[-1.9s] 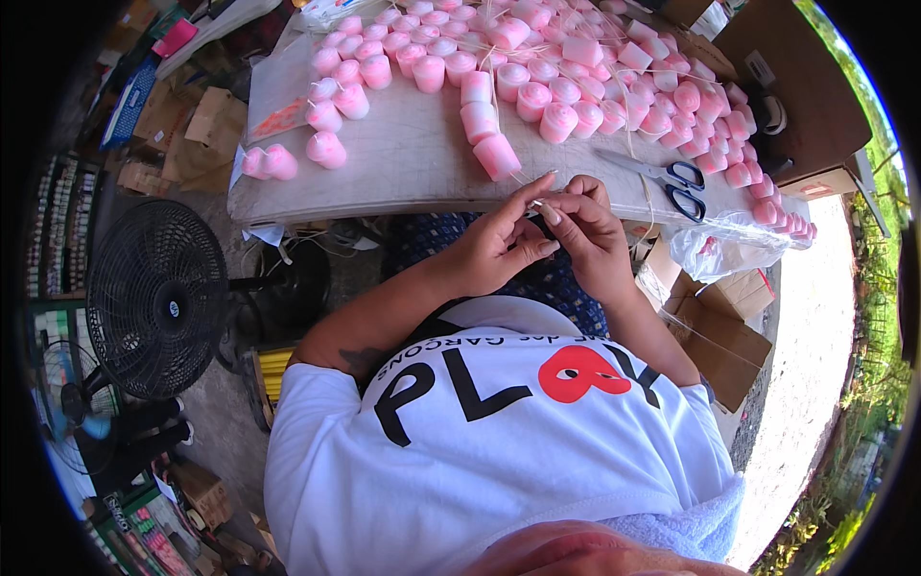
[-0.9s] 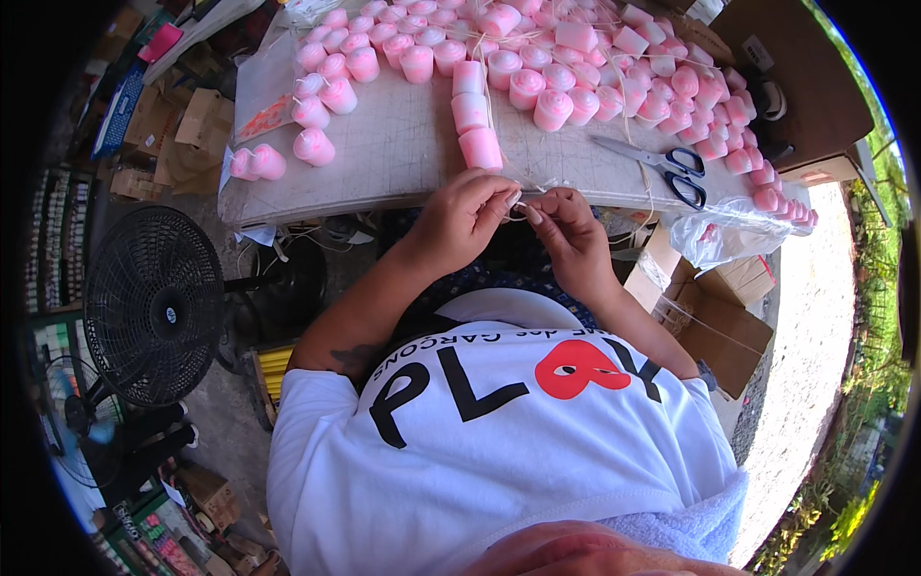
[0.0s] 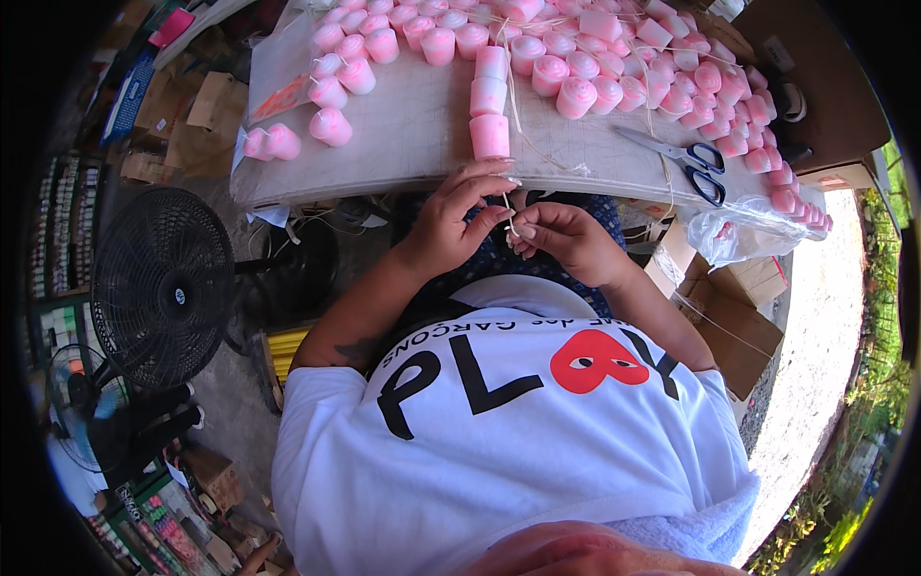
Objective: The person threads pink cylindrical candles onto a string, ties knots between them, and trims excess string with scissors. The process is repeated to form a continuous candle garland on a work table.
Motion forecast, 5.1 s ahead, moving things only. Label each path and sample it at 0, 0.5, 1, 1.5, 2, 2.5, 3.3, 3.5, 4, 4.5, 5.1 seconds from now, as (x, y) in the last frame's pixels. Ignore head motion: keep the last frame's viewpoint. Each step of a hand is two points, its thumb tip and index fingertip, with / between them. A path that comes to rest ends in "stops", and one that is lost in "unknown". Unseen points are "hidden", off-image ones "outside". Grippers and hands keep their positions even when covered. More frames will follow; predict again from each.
right hand: (521, 228)/(510, 234) (515, 215)/(511, 211) (523, 219)/(515, 205) (540, 208)/(517, 211) (529, 212)/(514, 214) (526, 208)/(522, 206) (539, 213)/(532, 187) (532, 213)/(526, 190) (542, 213)/(543, 203) (560, 216)/(558, 205) (559, 217)/(559, 205)

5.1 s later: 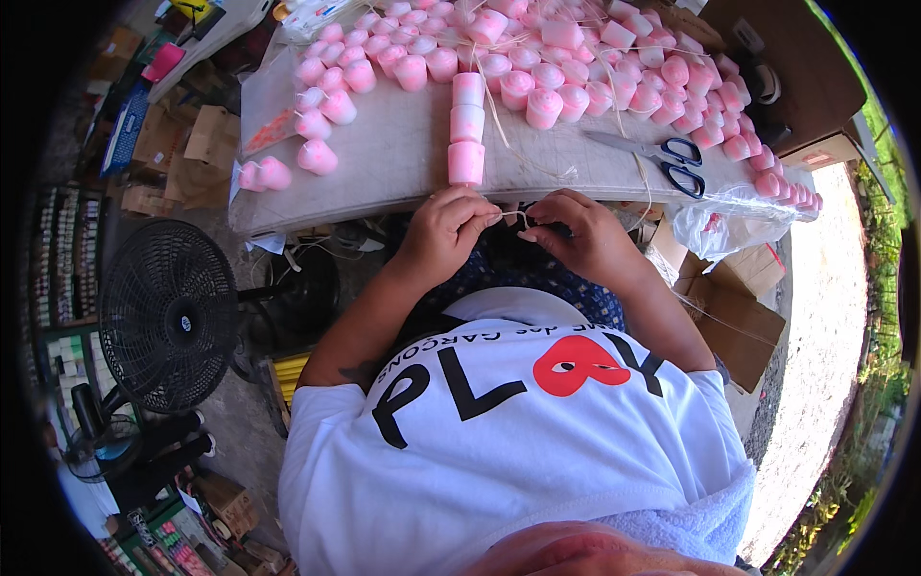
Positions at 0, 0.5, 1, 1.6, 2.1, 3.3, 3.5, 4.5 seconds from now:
blue-handled scissors: (656, 154) (656, 154) (656, 154) (656, 158) (657, 160) (706, 175) (627, 132) (687, 137)
pink candle: (466, 163) (472, 169) (480, 178) (482, 168) (473, 169) (491, 168) (496, 162) (494, 161)
left hand: (488, 216)/(491, 204) (448, 183)/(490, 164) (483, 206)/(475, 145) (490, 195)/(474, 136) (490, 194)/(472, 143) (515, 184)/(495, 140) (516, 174)/(496, 133) (517, 182)/(501, 138)
right hand: (538, 226)/(538, 214) (522, 148)/(505, 130) (502, 148)/(475, 121) (691, 185)/(690, 158) (688, 185)/(682, 152) (605, 212)/(626, 160) (588, 198)/(604, 155) (576, 185)/(592, 141)

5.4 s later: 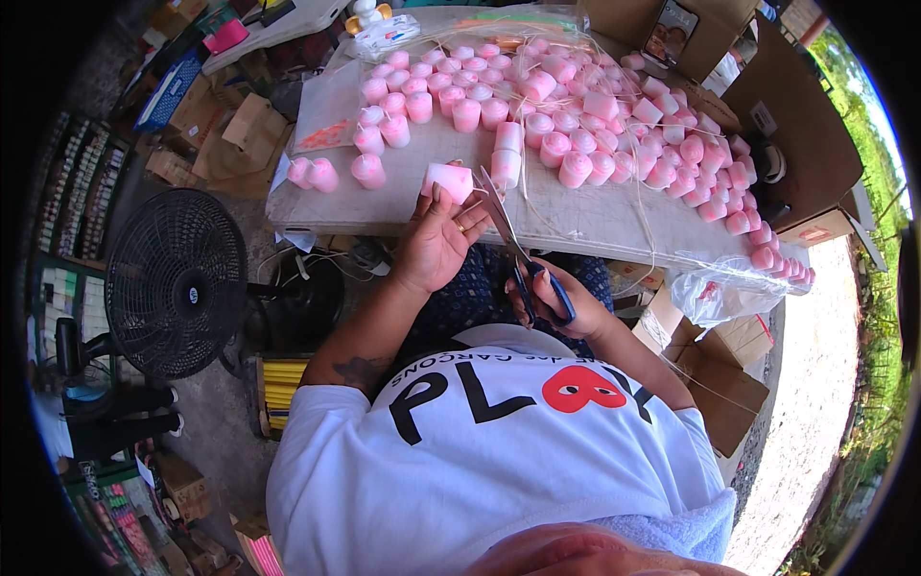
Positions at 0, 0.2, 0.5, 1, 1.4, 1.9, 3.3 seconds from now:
blue-handled scissors: (520, 256) (542, 253) (642, 239) (668, 227) stops
pink candle: (448, 183) (438, 188) (338, 200) (337, 192) stops
pale pink and white candle: (505, 167) (505, 167) (505, 167) (505, 167) (505, 167) (505, 167) (503, 210)
left hand: (435, 189)/(458, 167) (429, 192)/(447, 171) (353, 216)/(334, 176) (357, 203)/(325, 180) (487, 236)/(460, 216) (508, 232)/(504, 219) (461, 119)/(440, 84)
right hand: (536, 276)/(512, 288) (543, 275)/(535, 279) (640, 271)/(652, 242) (693, 245)/(697, 222) (553, 234)/(549, 212) (529, 252)/(523, 223) (543, 241)/(539, 231)

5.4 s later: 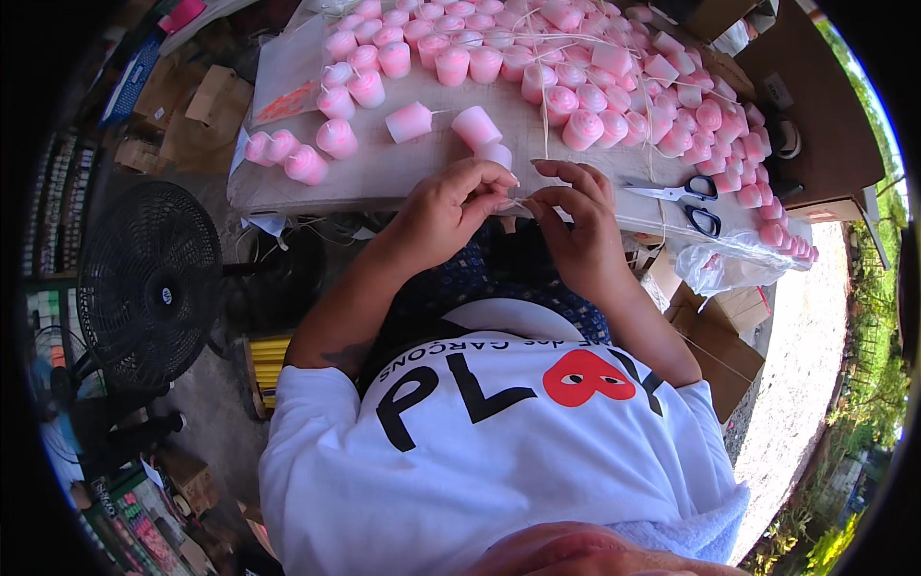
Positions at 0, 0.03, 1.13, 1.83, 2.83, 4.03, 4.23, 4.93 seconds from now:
blue-handled scissors: (681, 196) (681, 196) (681, 196) (681, 196) (681, 196) (674, 186) (679, 197) (765, 223)
pale pink and white candle: (494, 157) (492, 158) (501, 155) (500, 155) (491, 160) (516, 131) (512, 130) (532, 155)
left hand: (497, 195)/(506, 176) (495, 195)/(503, 178) (501, 184)/(496, 182) (499, 182)/(496, 178) (496, 216)/(503, 202) (529, 163)/(518, 105) (526, 158)/(514, 105) (546, 182)/(538, 126)
right hand: (533, 208)/(532, 200) (527, 212)/(527, 205) (518, 210)/(511, 205) (528, 210)/(531, 196) (538, 230)/(542, 218) (698, 213)/(691, 178) (703, 224)/(696, 193) (699, 222)/(735, 186)

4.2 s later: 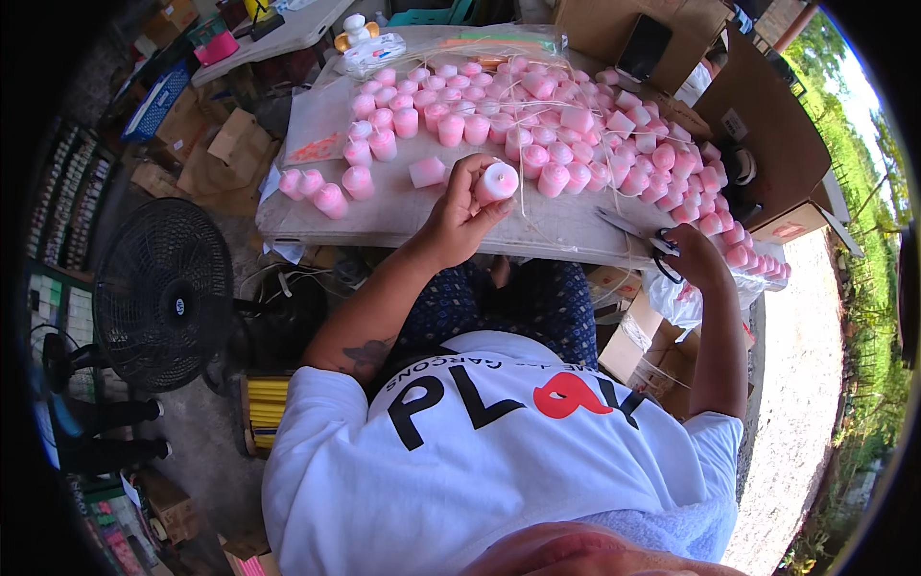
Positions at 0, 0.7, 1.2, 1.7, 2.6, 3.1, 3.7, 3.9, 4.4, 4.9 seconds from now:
blue-handled scissors: (648, 239) (688, 215) (601, 190) (633, 193) (513, 266) (567, 239) (663, 238) (655, 230) stops
pale pink and white candle: (498, 181) (513, 201) (509, 201) (508, 203) (449, 161) (446, 162) (397, 173) stops
pink candle: (468, 177) (468, 177) (468, 177) (468, 177) (468, 177) (468, 177) (468, 177) (468, 177) (464, 191) (487, 199)
left hand: (509, 205)/(500, 163) (526, 225)/(519, 179) (527, 221)/(519, 176) (521, 225)/(519, 183) (436, 153)/(464, 142) (458, 172)/(456, 145) (429, 203)/(422, 176) (466, 239)/(463, 219) (488, 242)/(487, 230) (480, 217)/(487, 184)
right hand: (672, 260)/(663, 235) (641, 231)/(666, 198) (574, 224)/(577, 189) (579, 228)/(586, 196) (538, 279)/(499, 299) (561, 255)/(556, 264) (676, 257)/(679, 227) (660, 242)/(666, 216) (500, 242)/(495, 222) (516, 221)/(516, 219)

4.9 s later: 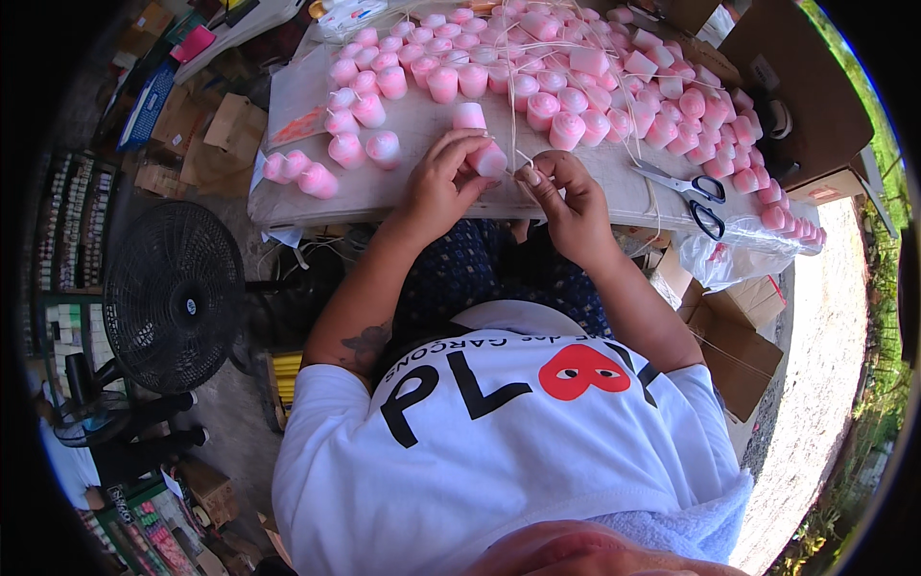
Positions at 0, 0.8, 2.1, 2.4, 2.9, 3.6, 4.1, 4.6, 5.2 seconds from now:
left hand: (485, 177)/(489, 140) (513, 189)/(515, 182) (500, 187)/(505, 183) (500, 186)/(500, 192) (507, 193)/(505, 189) (511, 192)/(503, 195) (503, 181)/(499, 185) stops
right hand: (525, 181)/(524, 179) (531, 203)/(528, 187) (514, 201)/(505, 200) (514, 206)/(505, 189) (523, 209)/(516, 197) (529, 207)/(523, 206) (542, 206)/(542, 172) (528, 209)/(526, 197) (531, 205)/(530, 195)

